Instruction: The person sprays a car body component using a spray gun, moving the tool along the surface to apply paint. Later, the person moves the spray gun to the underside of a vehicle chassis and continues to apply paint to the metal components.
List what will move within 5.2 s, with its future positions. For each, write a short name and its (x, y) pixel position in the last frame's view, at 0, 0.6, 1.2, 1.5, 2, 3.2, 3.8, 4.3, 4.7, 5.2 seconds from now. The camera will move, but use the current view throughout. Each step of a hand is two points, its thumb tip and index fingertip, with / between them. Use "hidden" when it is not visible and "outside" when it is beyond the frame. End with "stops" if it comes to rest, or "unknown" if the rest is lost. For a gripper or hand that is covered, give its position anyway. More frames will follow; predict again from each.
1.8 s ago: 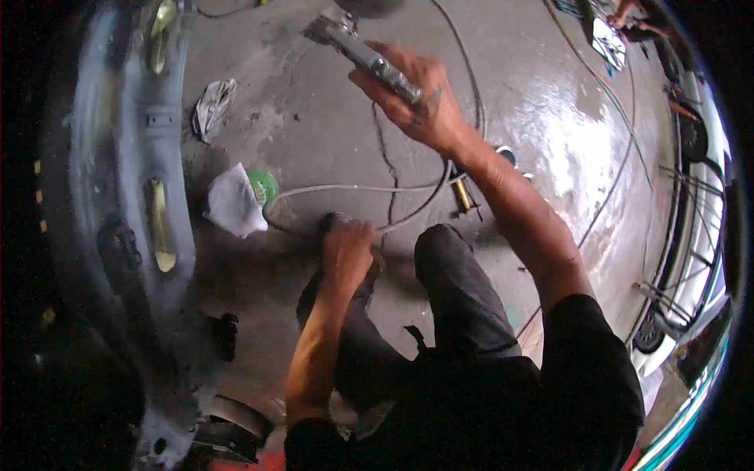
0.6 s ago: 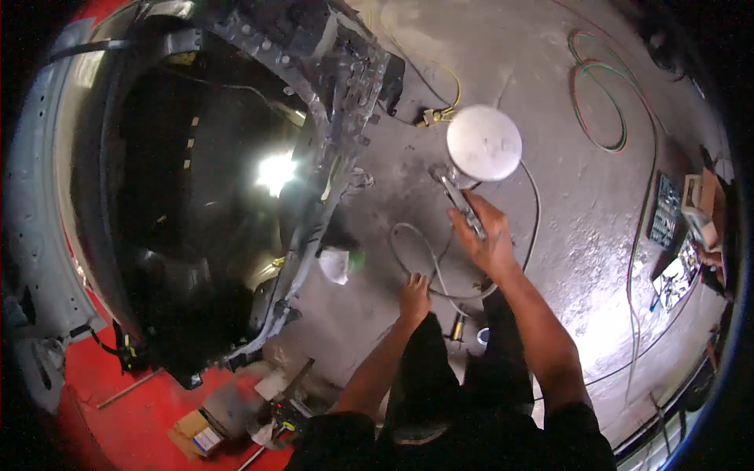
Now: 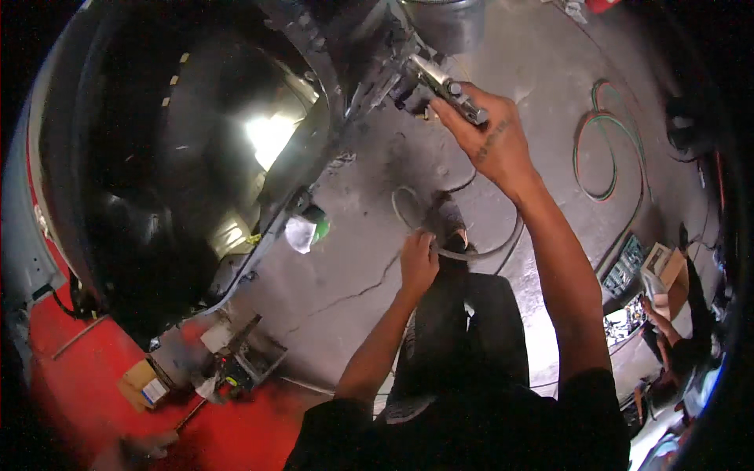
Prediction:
silver spray gun with paint cup: (436, 73) (431, 57) (449, 50) (427, 74) (417, 65) (413, 117) (422, 90) (455, 46) (470, 63) (450, 94)
grey air hose: (441, 251) (463, 241) (504, 216) (502, 205) (489, 146) (470, 142) (467, 136) (481, 131) (488, 134) (487, 137)
left hand: (433, 251)/(432, 238) (453, 245)/(451, 229) (497, 220)/(495, 207) (490, 208)/(489, 200) (483, 152)/(476, 143) (462, 148)/(458, 145) (462, 147)/(456, 140) (471, 138)/(466, 129) stops
right hand: (441, 115)/(449, 101) (442, 90)/(444, 80) (470, 80)/(470, 70) (454, 102)/(453, 89) (442, 76)/(430, 60) (433, 124)/(432, 111) (441, 104)/(434, 91) (473, 66)/(467, 52) (485, 77)/(483, 67) (470, 101)/(469, 88)

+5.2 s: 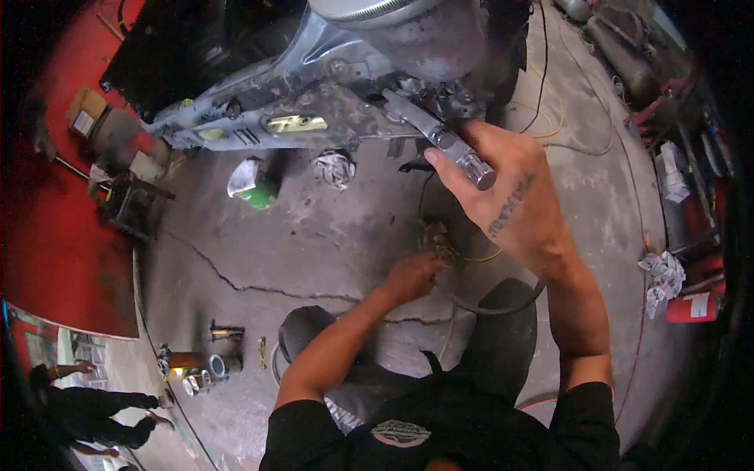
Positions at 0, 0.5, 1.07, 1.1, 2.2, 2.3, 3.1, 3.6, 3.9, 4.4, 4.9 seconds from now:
silver spray gun with paint cup: (418, 108) (504, 122) (493, 136) (489, 136) (459, 148) (459, 148) (487, 148) (455, 152) (471, 154) (528, 160) (508, 153)
grey air hose: (450, 296) (442, 295) (441, 292) (441, 293) (426, 293) (427, 293) (435, 298) (436, 303) stops
left hand: (429, 280)/(441, 269) (425, 282)/(439, 268) (426, 288)/(431, 276) (426, 289)/(431, 276) (415, 294)/(415, 284) (416, 295)/(416, 285) (425, 299)/(424, 287) (425, 304)/(423, 292) (423, 301)/(424, 290) (433, 305)/(431, 296) (432, 305)/(434, 294)
right hand: (440, 153)/(460, 139) (500, 155)/(511, 151) (490, 160)/(502, 154) (489, 161)/(501, 153) (456, 178)/(468, 171) (452, 180)/(465, 167) (475, 173)/(485, 171) (457, 186)/(468, 185) (469, 183)/(479, 184) (513, 183)/(519, 190) (501, 178)/(507, 180)

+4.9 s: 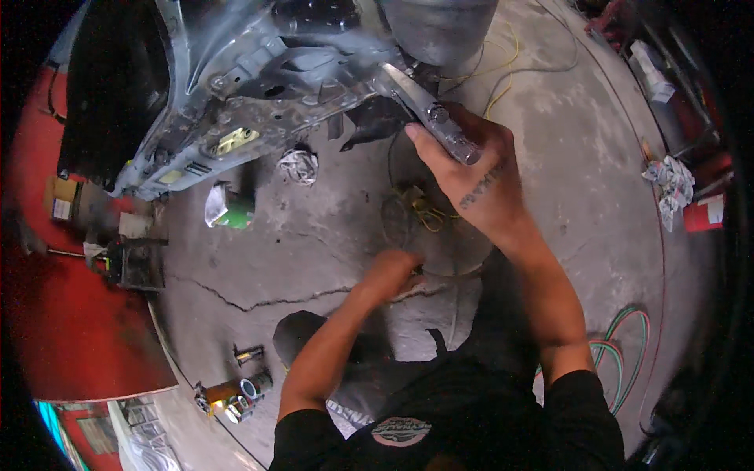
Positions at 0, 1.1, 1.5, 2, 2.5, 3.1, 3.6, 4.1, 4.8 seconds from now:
silver spray gun with paint cup: (422, 94) (474, 112) (421, 122) (418, 124) (479, 118) (383, 133) (370, 145) (383, 130) (373, 137)
grey air hose: (429, 274) (435, 290) (427, 286) (425, 290) (427, 289) (422, 290) (417, 292) (418, 286) (404, 280)
left hand: (419, 281)/(419, 267) (429, 291)/(425, 282) (423, 291)/(415, 282) (419, 294)/(410, 282) (421, 292)/(412, 280) (414, 296)/(407, 285) (405, 297)/(402, 287) (409, 296)/(407, 283) (387, 283)/(393, 259)
right hand: (421, 128)/(435, 127) (466, 148)/(481, 165) (431, 157)/(444, 158) (426, 157)/(441, 160) (462, 146)/(470, 158) (391, 171)/(406, 168) (376, 175)/(391, 176) (384, 166)/(393, 158) (369, 170)/(380, 166)

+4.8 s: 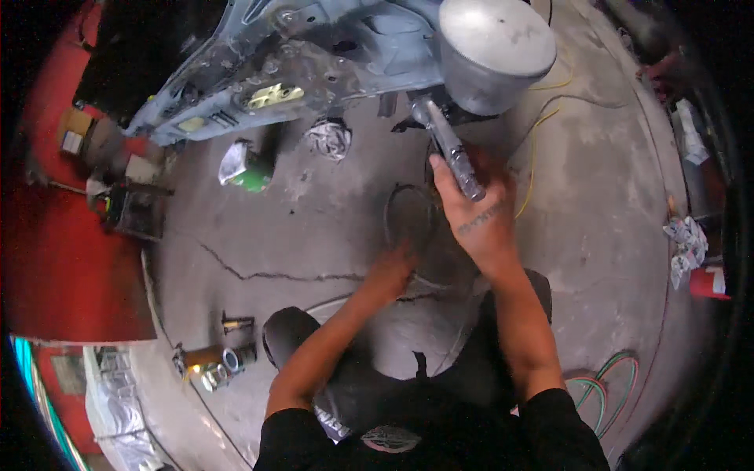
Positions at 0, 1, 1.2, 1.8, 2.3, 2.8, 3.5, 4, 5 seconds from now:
silver spray gun with paint cup: (450, 124) (357, 122) (359, 115) (317, 103) (266, 106) (265, 112) (288, 120) (295, 116) (295, 124)
grey air hose: (422, 280) (400, 268) (397, 266) (407, 267) (400, 277) (408, 278) (406, 284) (411, 285) (416, 287)
left hand: (403, 280)/(414, 256) (393, 261)/(408, 230) (396, 261)/(404, 229) (406, 267)/(415, 240) (400, 278)/(408, 249) (399, 286)/(415, 255) (399, 287)/(415, 258) (400, 287)/(416, 260) (402, 293)/(417, 269)
right hand: (439, 158)/(449, 156) (337, 152)/(355, 144) (344, 147)/(360, 142) (312, 142)/(324, 125) (274, 147)/(279, 127) (274, 155)/(277, 134) (291, 160)/(301, 147) (299, 161)/(309, 143) (298, 161)/(311, 149)

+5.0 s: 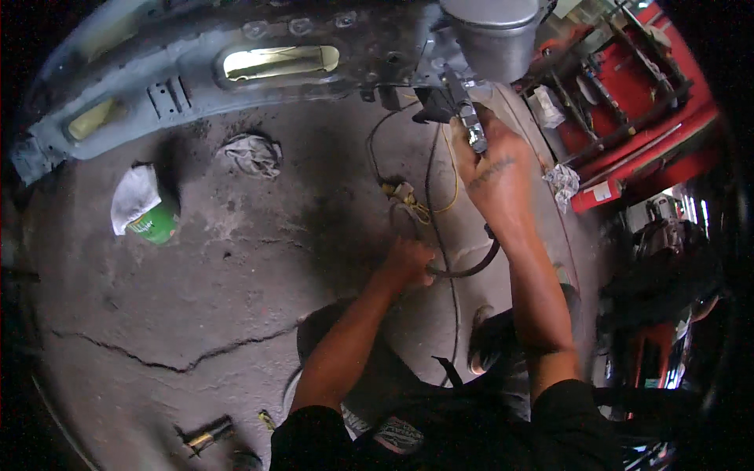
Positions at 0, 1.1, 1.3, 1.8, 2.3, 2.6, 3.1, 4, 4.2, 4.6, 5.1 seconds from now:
silver spray gun with paint cup: (465, 89) (476, 88) (457, 94) (445, 90) (405, 95) (355, 92) (365, 91) (346, 95) (473, 99) (503, 53) (533, 50)
grey air hose: (438, 272) (414, 261) (414, 260) (406, 261) (403, 258) (398, 254) (395, 251) (382, 253) (397, 259) (397, 251) (411, 243)
left hand: (426, 285)/(430, 257) (407, 276)/(404, 253) (406, 277)/(403, 255) (404, 274)/(397, 253) (402, 272)/(398, 248) (398, 270)/(394, 245) (395, 266)/(387, 249) (388, 263)/(385, 240) (384, 271)/(384, 243) (387, 251)/(390, 224) (399, 244)/(406, 219)
right hand: (460, 128)/(471, 118) (454, 120)/(462, 113) (438, 123)/(446, 122) (425, 123)/(434, 113) (392, 129)/(402, 110) (352, 125)/(364, 110) (357, 124)/(368, 112) (340, 145)/(351, 120) (443, 138)/(450, 119) (482, 83)/(487, 75) (513, 77)/(517, 72)

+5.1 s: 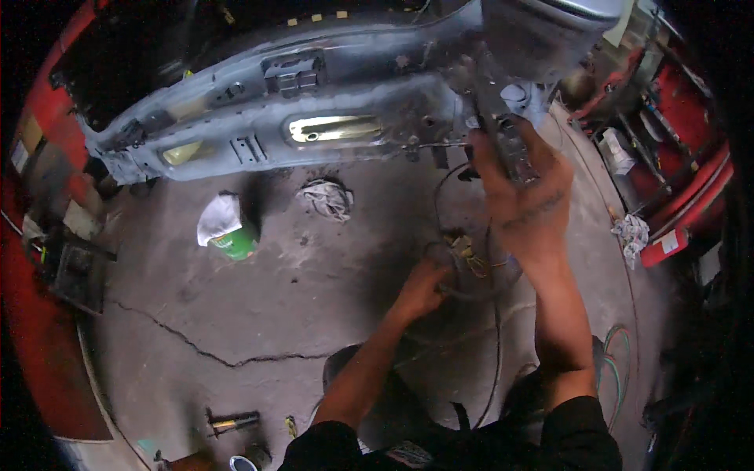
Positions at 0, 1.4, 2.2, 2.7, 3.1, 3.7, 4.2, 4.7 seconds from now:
silver spray gun with paint cup: (500, 104) (255, 107) (193, 115) (154, 120) (311, 160) (489, 190) (509, 194) (471, 191)
grey air hose: (452, 292) (432, 256) (410, 255) (388, 247) (410, 284) (438, 325) (435, 327) (430, 330)
left hand: (442, 292)/(450, 268) (417, 274)/(423, 256) (400, 266)/(396, 247) (381, 259)/(373, 242) (404, 282)/(409, 268) (428, 314)/(432, 299) (423, 318)/(425, 301) (419, 311)/(422, 300)
right hand: (478, 138)/(489, 130) (281, 140)/(288, 110) (199, 151)/(217, 113) (160, 144)/(175, 116) (320, 205)/(330, 180) (479, 215)/(488, 216) (492, 216)/(498, 221) (458, 216)/(468, 219)

